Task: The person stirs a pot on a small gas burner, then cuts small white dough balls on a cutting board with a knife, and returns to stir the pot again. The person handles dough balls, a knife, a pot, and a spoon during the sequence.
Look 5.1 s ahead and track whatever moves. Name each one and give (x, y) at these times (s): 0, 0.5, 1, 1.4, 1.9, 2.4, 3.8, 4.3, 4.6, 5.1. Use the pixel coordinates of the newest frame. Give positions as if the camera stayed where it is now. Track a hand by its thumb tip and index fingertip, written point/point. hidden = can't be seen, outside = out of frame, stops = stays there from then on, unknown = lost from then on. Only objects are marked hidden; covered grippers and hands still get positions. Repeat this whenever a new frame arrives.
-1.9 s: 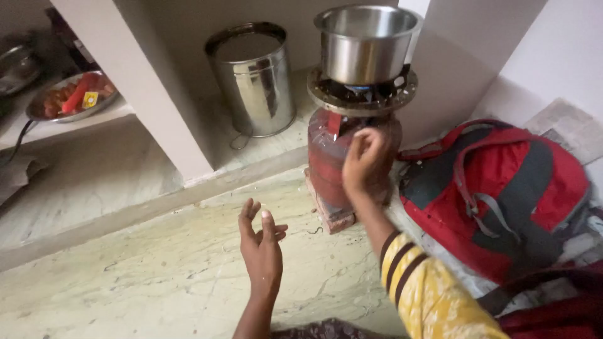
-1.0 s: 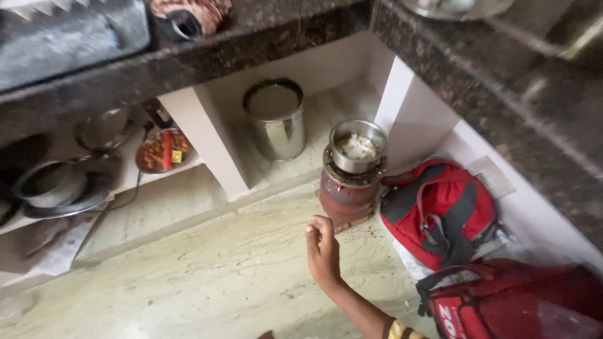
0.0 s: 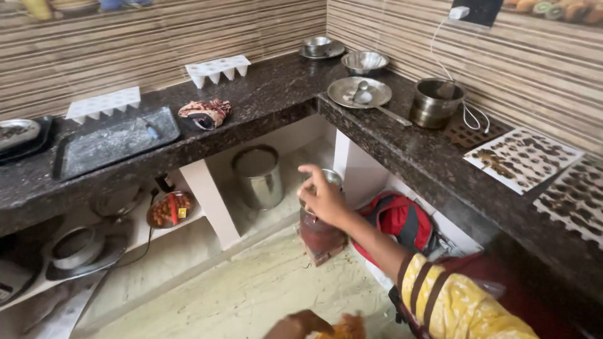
long-handled steel spoon: (383, 109) (383, 109) (383, 109) (377, 107) (377, 96) (342, 175) (327, 182) (334, 182) (330, 177) (327, 177)
left hand: (312, 332)/(320, 326) (284, 263)/(280, 245) (307, 204)/(301, 195) (325, 176)/(320, 171) (318, 177)/(311, 171) (304, 185)/(292, 181) (288, 194)/(280, 192) (286, 195)/(278, 193) (287, 195)/(280, 193) (283, 197)/(275, 196)
right hand: (300, 192)/(302, 171) (335, 139)/(336, 129) (374, 118)/(381, 109) (384, 121)/(393, 114) (390, 115)/(383, 120) (354, 186)/(353, 188) (338, 189)/(335, 189) (346, 187)/(343, 188) (340, 185)/(338, 186) (340, 184)/(336, 185)

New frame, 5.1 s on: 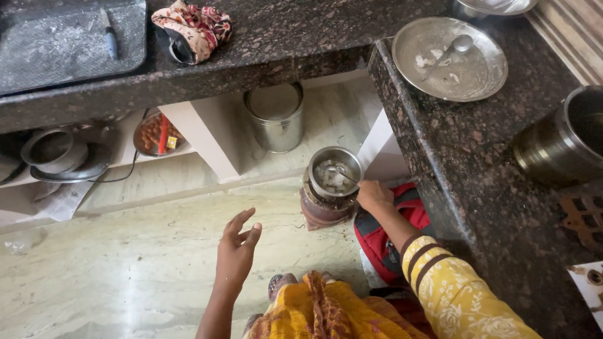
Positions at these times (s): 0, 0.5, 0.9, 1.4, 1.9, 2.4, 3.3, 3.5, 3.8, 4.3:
right hand: (363, 189)/(358, 184) (369, 197)/(363, 195) (366, 194)/(361, 193) (359, 200)/(353, 197) (362, 191)/(359, 190) (354, 199)/(350, 196) (367, 196)/(360, 193) (363, 198)/(358, 197) (356, 191)/(351, 188) (364, 193)/(358, 191)

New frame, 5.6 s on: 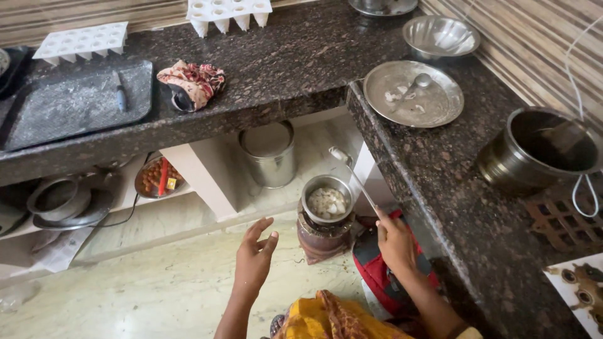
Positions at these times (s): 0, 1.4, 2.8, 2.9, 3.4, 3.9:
long-handled steel spoon: (361, 186) (430, 141) hidden hidden hidden hidden
left hand: (276, 234)/(271, 220) (282, 250)/(278, 237) outside outside outside outside
right hand: (379, 226)/(379, 210) (459, 166)/(435, 162) unknown

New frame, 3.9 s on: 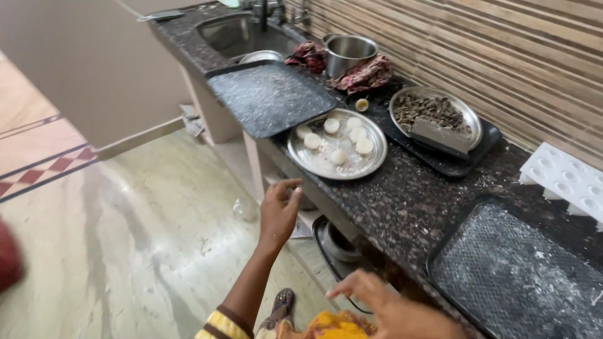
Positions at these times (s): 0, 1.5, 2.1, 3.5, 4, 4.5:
blue-handled knife: outside outside (598, 312) (584, 315) (587, 325) outside
small white dough ball: (303, 132) (298, 126) (468, 207) (510, 241) stops
left hand: (300, 190)/(300, 182) (294, 122)/(303, 118) (462, 194)/(473, 199) (390, 119)/(392, 109) (288, 75)/(291, 63) (394, 111)/(396, 106)
right hand: outside/(331, 297) (399, 187)/(418, 167) (575, 319)/outside (579, 318)/(591, 317) unknown

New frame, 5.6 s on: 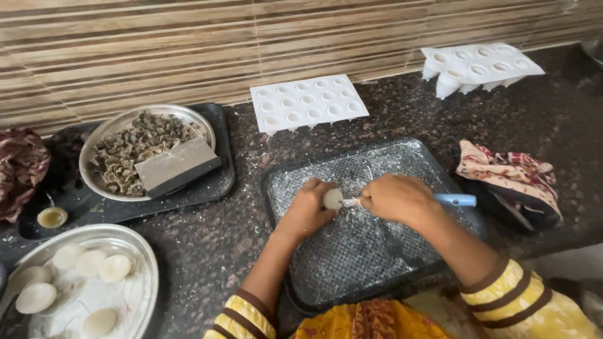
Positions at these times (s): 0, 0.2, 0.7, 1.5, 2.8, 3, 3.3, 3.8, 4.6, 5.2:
blue-handled knife: (405, 201) (397, 194) (390, 184) (356, 167) (384, 234) (387, 238) (399, 214) (353, 174) (363, 182) (376, 195)
small white dough ball: (333, 199) (331, 201) (330, 199) hidden (335, 205) (335, 204) (337, 207) hidden hidden (322, 206)
left hand: (334, 215)/(336, 186) (333, 217)/(335, 187) (334, 212)/(334, 188) (325, 204)/(320, 203) (331, 191)/(330, 194) (331, 191)/(330, 192) (335, 195)/(330, 198) (322, 209)/(321, 208) (319, 204)/(320, 200) (316, 193)/(320, 194)
right hand: (362, 201)/(371, 210) (354, 198)/(370, 208) (359, 192)/(369, 200) (336, 199)/(338, 193) (350, 218)/(360, 226) (350, 220)/(358, 227) (357, 208)/(366, 215) (340, 208)/(341, 198) (336, 205)/(345, 202) (343, 204)/(349, 208)

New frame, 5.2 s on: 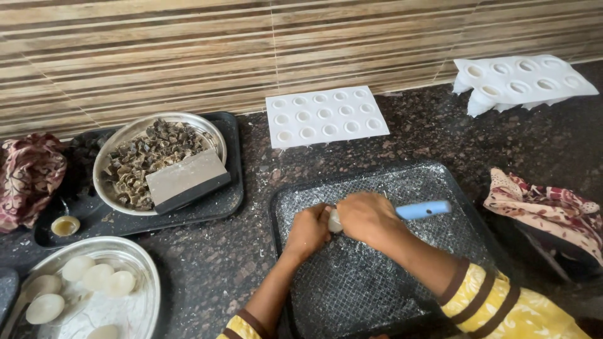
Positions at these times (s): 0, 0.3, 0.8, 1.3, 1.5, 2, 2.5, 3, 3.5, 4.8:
blue-handled knife: (392, 214) (401, 224) (398, 234) (407, 231) (409, 236) (422, 258) (423, 255) (420, 234) (388, 185) (410, 257)
left hand: (329, 208)/(332, 208) (329, 207)/(335, 210) (332, 212)/(335, 206) (340, 223)/(329, 202) (338, 231)/(331, 197) (350, 244)/(343, 215) (347, 236)/(344, 216) (346, 233)/(346, 217) (348, 234)/(345, 219) (344, 238)/(339, 223)
right hand: (356, 221)/(363, 225) (359, 226)/(368, 230) (351, 227)/(364, 239) (370, 215)/(374, 225) (370, 220)/(372, 228) (379, 238)/(384, 249) (378, 236)/(386, 248) (380, 231)/(387, 239) (363, 217)/(369, 218) (364, 246)/(365, 245)

